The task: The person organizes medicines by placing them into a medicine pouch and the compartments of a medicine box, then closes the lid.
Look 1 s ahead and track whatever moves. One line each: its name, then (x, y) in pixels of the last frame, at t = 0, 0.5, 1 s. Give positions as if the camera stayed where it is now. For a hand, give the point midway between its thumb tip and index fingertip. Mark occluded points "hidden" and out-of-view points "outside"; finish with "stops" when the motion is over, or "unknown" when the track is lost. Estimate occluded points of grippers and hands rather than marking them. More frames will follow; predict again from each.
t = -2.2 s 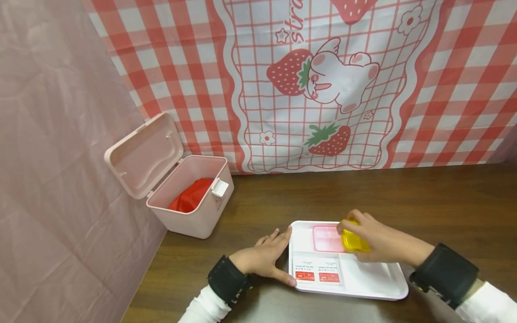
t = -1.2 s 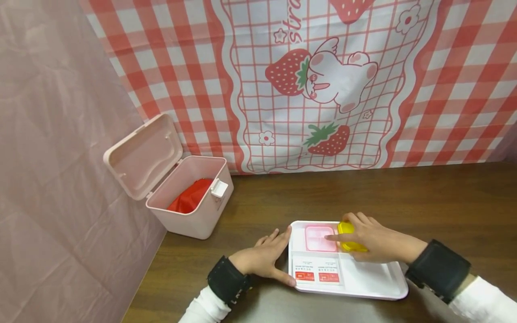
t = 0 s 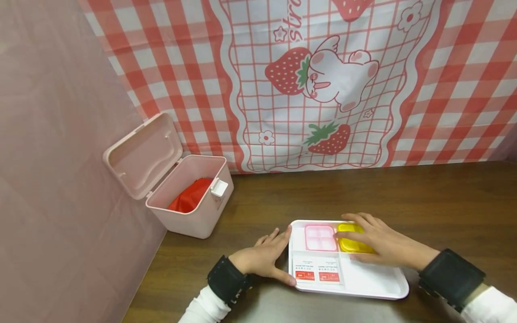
right hand: (346, 246) (349, 247) (370, 246)

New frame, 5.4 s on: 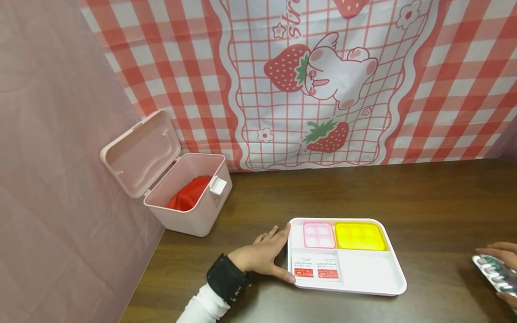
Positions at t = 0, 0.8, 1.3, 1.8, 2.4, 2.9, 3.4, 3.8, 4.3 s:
blister pack of green and white capsules: (498, 274) (388, 243) (364, 257) (360, 265) (362, 268) (365, 272) (366, 274) stops
right hand: (481, 267) (380, 244) (358, 258) (354, 265) (358, 265) (359, 266) (365, 262) (387, 255) (395, 260)

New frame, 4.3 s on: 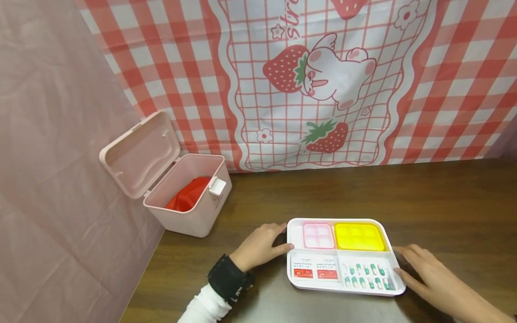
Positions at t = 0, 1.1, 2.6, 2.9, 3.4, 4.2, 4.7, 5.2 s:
yellow pill case: (360, 237) (351, 232) (238, 159) (219, 157) (195, 155) (180, 158) (182, 160) (185, 168)
pink pill case: (318, 236) (312, 234) (207, 177) (191, 178) (171, 179) (161, 182) (164, 184) (166, 191)
blister pack of green and white capsules: (368, 276) (362, 269) (256, 181) (241, 173) (217, 167) (205, 167) (206, 168) (208, 172)
white compartment tray: (344, 256) (337, 249) (229, 183) (211, 181) (190, 178) (180, 179) (182, 180) (184, 184)
left hand: (295, 236) (287, 242) (189, 191) (176, 189) (159, 191) (153, 195) (156, 197) (158, 202)
right hand: (395, 260) (386, 252) (277, 169) (255, 166) (235, 157) (223, 159) stops

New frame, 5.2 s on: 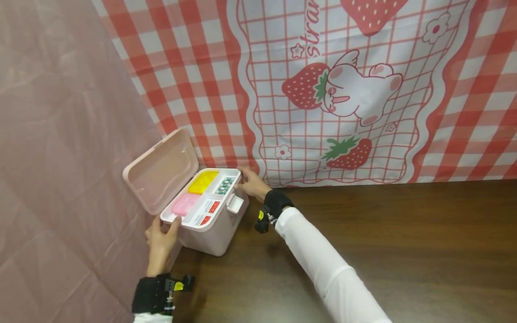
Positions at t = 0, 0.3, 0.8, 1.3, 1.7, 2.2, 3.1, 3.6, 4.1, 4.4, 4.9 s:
yellow pill case: (204, 182) (204, 182) (204, 182) (206, 184) (212, 187) (223, 190) (262, 199) (296, 205) (331, 208) (355, 211) (388, 219)
pink pill case: (185, 205) (186, 205) (187, 206) (187, 206) (191, 209) (200, 210) (231, 215) (260, 216) (291, 216) (312, 217) (338, 219)
blister pack of green and white capsules: (225, 186) (226, 187) (226, 187) (228, 189) (234, 194) (244, 199) (277, 222) (308, 234) (342, 240) (363, 246) (395, 258)
white compartment tray: (203, 198) (203, 199) (204, 198) (205, 200) (208, 204) (219, 210) (252, 225) (285, 234) (327, 243) (356, 253) (396, 269)
pink medicine box with hinged lid: (206, 210) (206, 210) (206, 210) (208, 212) (212, 217) (222, 222) (254, 234) (283, 240) (316, 243) (336, 245) (365, 251)
left hand: (177, 216) (177, 215) (171, 211) (170, 213) (176, 213) (185, 216) (205, 220) (233, 216) (265, 212) unknown
right hand: (241, 176) (242, 177) (243, 176) (246, 177) (253, 179) (264, 185) (303, 211) (337, 223) (376, 235) (398, 245) (435, 264)

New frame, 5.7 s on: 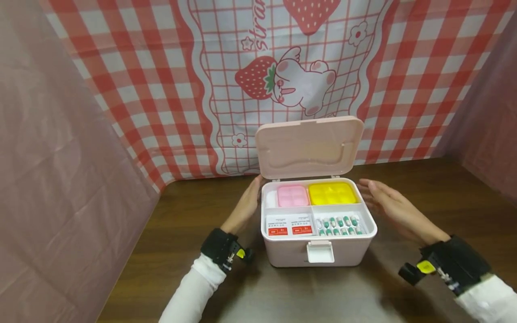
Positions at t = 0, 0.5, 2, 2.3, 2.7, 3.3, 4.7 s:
left hand: (266, 175) (266, 159) (264, 182) (266, 194) (267, 202) (282, 226) (316, 251)
right hand: (367, 183) (354, 153) (365, 180) (367, 193) (369, 201) (372, 220) (338, 252)

